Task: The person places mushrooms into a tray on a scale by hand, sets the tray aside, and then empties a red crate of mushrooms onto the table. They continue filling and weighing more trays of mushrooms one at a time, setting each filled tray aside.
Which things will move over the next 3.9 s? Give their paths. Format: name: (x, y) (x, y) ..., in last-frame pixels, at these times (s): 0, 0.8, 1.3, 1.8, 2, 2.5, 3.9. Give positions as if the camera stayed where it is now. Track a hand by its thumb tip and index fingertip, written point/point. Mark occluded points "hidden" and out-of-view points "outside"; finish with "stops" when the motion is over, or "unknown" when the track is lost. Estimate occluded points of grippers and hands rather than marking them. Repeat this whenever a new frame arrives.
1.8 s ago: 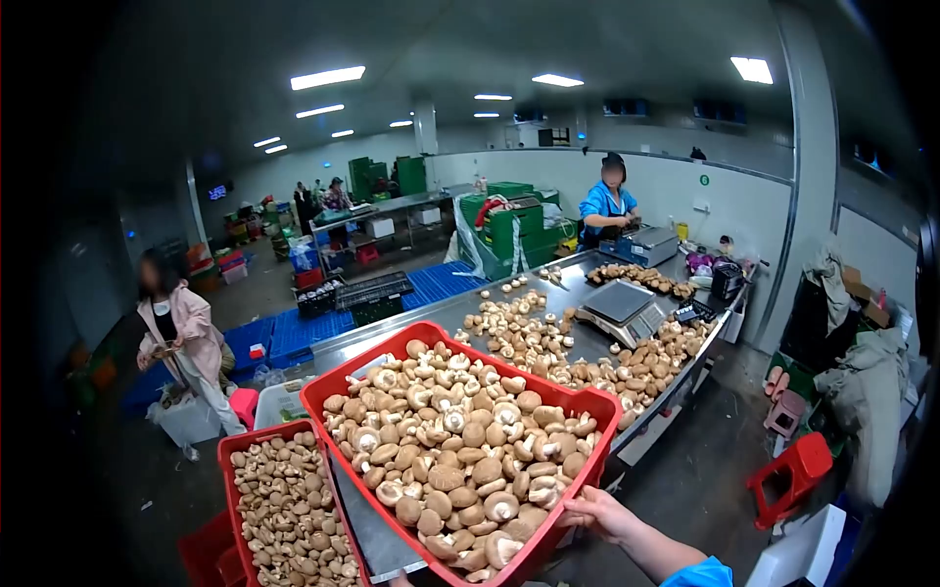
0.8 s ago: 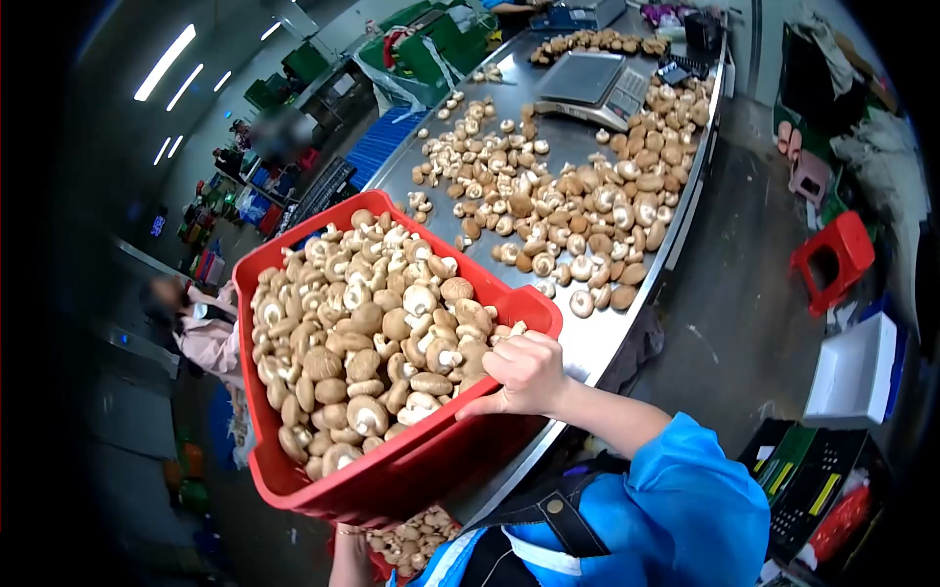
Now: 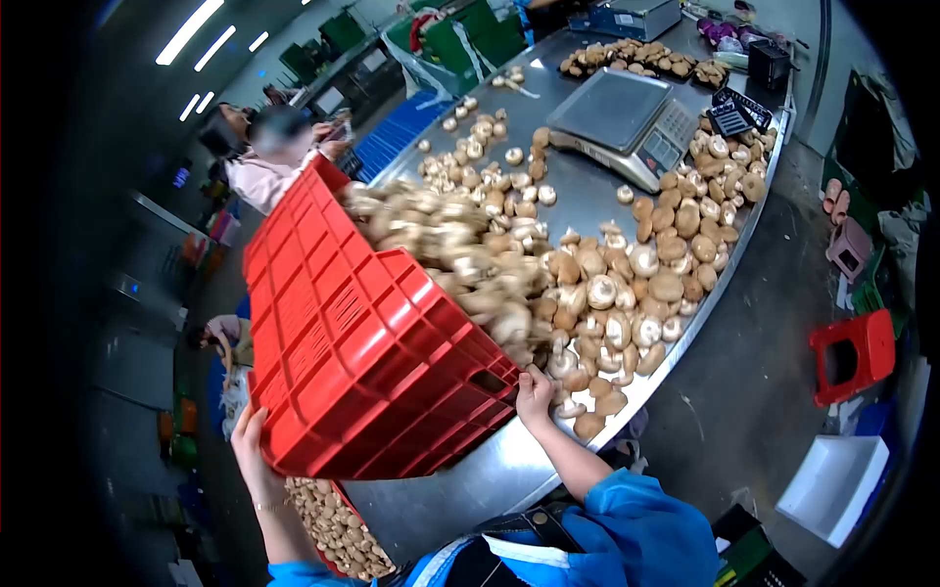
red plastic crate: (367, 345) (468, 222) (453, 226) (356, 323) (357, 320) (357, 303) (357, 303)
heap of brown mushrooms: (463, 271) (599, 233) (611, 226) (510, 246) stops
left hand: (262, 415)/(265, 394) (472, 138)/(463, 99) (392, 168)/(408, 132) (254, 429)/(245, 408) (223, 471)/(214, 453) (764, 223)/(755, 199) (596, 83)/(577, 76)
right hand: (520, 373)/(527, 384) (555, 330)/(533, 334) (549, 324)/(533, 329) (512, 390)/(518, 390) (512, 401)/(519, 391) (784, 221)/(783, 226) (746, 89)/(746, 90)

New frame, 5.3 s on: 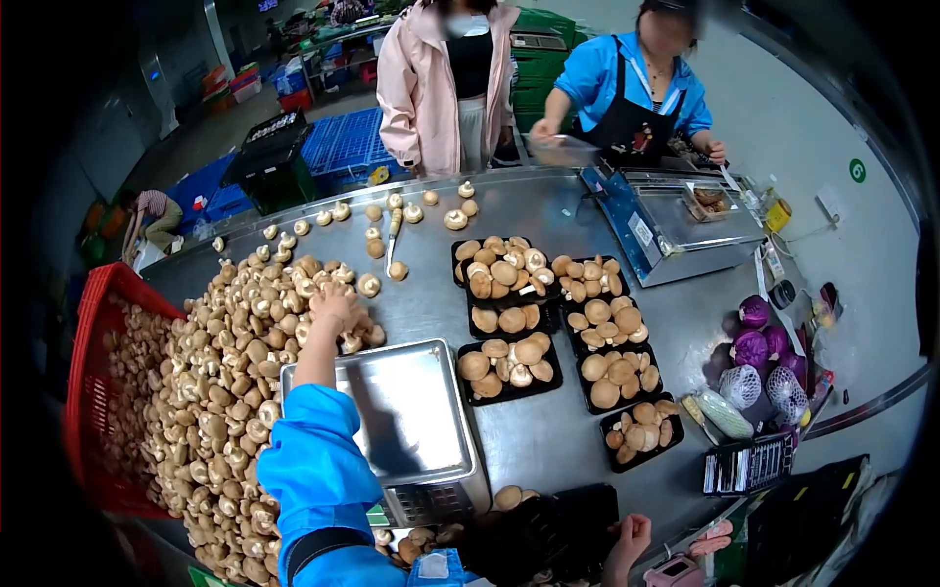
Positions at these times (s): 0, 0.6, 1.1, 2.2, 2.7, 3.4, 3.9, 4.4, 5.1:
black plastic tray: (514, 540) (514, 540) (514, 540) (467, 571) (468, 572) (457, 581) (432, 579) (391, 574) (370, 572)
left hand: (364, 311)/(356, 298) (431, 558)/(431, 543) outside outside outside outside outside outside outside
right hand: (630, 516)/(628, 518) (553, 571)/(562, 572) (561, 564)/(576, 567) outside outside outside outside unknown

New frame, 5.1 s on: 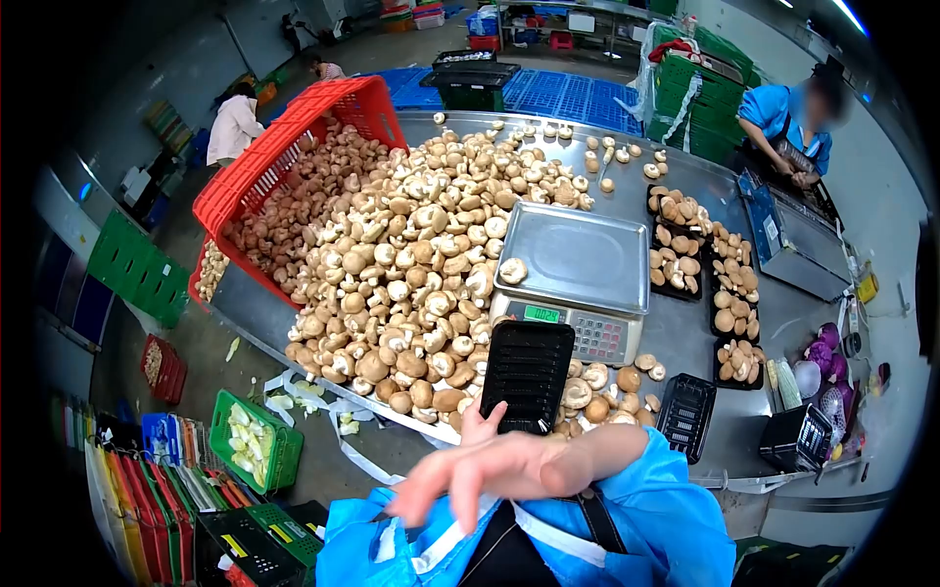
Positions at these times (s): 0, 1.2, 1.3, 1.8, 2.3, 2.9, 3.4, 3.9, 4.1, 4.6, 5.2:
black plastic tray: (526, 377) (552, 389) (554, 391) (641, 372) (625, 376) (603, 387) (587, 387) (586, 389) (586, 389) (574, 385) (580, 395)
left hand: (505, 403)/(504, 390) (525, 415)/(523, 403) (530, 419)/(528, 400) (523, 449)/(523, 435) (534, 429)/(534, 418) (520, 285)/(531, 267) (488, 248)/(500, 219) (474, 215)/(467, 198) (447, 186)/(431, 168) (481, 267)/(493, 231) (488, 290)/(495, 248)
right hand: (549, 480)/(474, 539) (572, 407)/(575, 404) (574, 406)/(578, 403) (652, 390)/(652, 388) (647, 385)/(648, 369) (620, 394)/(623, 383) (600, 393)/(608, 379) (599, 397)/(607, 386) (600, 397)/(607, 386) (589, 395)/(597, 388) (592, 407)/(602, 398)

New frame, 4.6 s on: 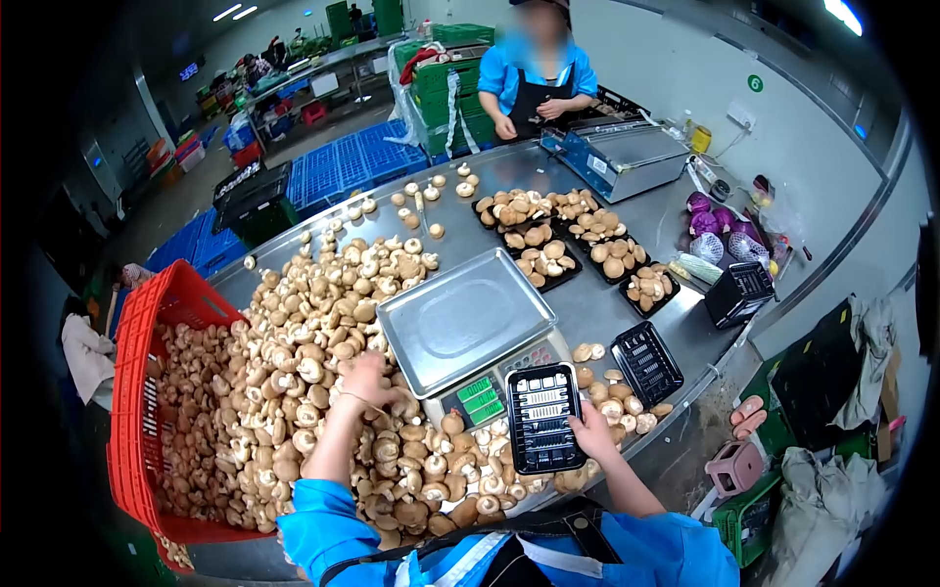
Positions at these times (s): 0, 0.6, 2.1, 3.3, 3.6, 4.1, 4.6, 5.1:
black plastic tray: (545, 418) (556, 421) (544, 412) (533, 405) (431, 378) (380, 370) (378, 363) (375, 359)
left hand: (395, 394)/(379, 354) (417, 407)/(391, 367) (362, 320)/(353, 298) (392, 431)/(378, 406) (385, 438)/(375, 416) (335, 409)/(305, 381) (333, 414)/(306, 365) (340, 405)/(310, 356)
right hand: (569, 419)/(569, 408) (579, 425)/(579, 411) (566, 410)/(563, 398) (556, 400)/(550, 389) (454, 367)/(450, 339) (387, 368)/(386, 338) (385, 355)/(377, 328) (379, 351)/(369, 329)

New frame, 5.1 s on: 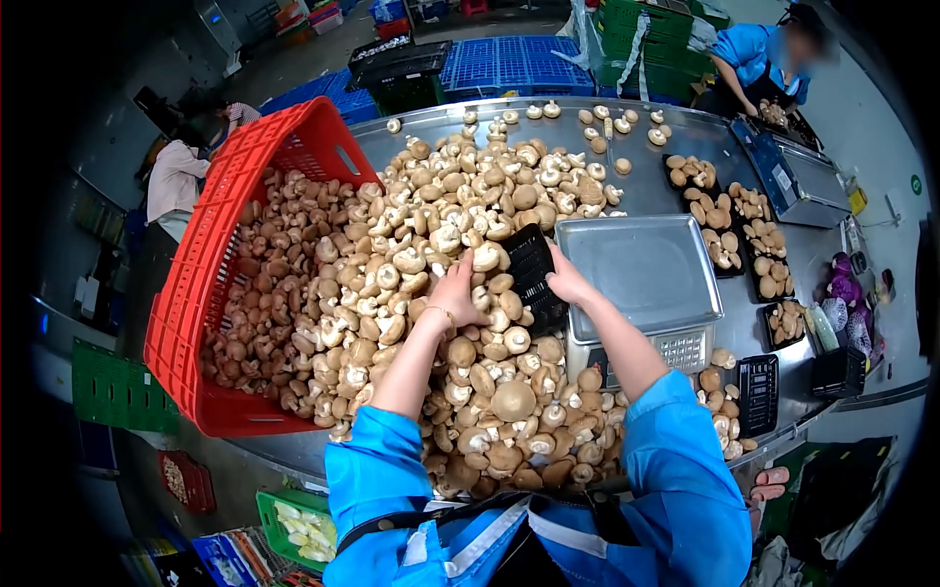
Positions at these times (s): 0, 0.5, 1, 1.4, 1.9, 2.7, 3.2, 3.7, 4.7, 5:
black plastic tray: (535, 279) (550, 287) (608, 283) (634, 283) stops
handful of brown mushrooms: (496, 286) (540, 280) (614, 274) (634, 278) stops
brown mushroom: hidden hidden hidden hidden (518, 277) (620, 281) (637, 301) stops
brown mushroom: hidden hidden hidden hidden hidden hidden (494, 281) (567, 271) (604, 257) (610, 257)
left hand: (486, 321)/(468, 252) (540, 320)/(534, 256) (614, 295)/(610, 252) (499, 298)/(488, 280) (546, 324)/(536, 296) (622, 286)/(614, 267) (504, 322)/(496, 289) (594, 286)/(573, 258) (615, 263)/(602, 245) (621, 267)/(601, 254)
right hand: (549, 274)/(543, 245) (558, 288)/(557, 256) (615, 283)/(619, 256) (691, 304)/(703, 272) (698, 386)/(701, 371) (704, 401)/(706, 389) (694, 395)/(694, 384) stops

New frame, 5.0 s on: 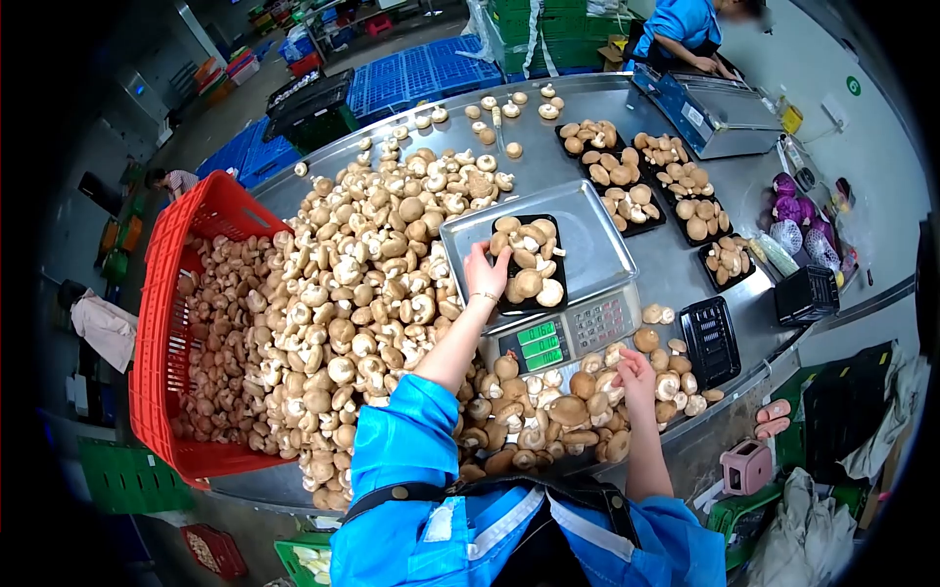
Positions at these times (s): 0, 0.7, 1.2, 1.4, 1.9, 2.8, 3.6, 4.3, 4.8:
pale tan mushroom: hidden hidden hidden hidden (400, 289) (511, 268) (518, 269) stops
left hand: (507, 252)/(486, 245) (507, 253)/(491, 238) (515, 261)/(498, 240) (515, 266)/(495, 245) (414, 311)/(412, 301) (518, 279)/(498, 261) (525, 277)/(506, 264) (513, 293)/(496, 277) (518, 285)/(513, 264)
right hand: (620, 364)/(620, 353) (553, 259)/(566, 229) (546, 251)/(537, 222) (553, 252)/(544, 223) (598, 293)/(598, 277) (580, 310)/(582, 291) (568, 307)/(574, 287) (544, 303)/(550, 277) (548, 310)/(552, 280)

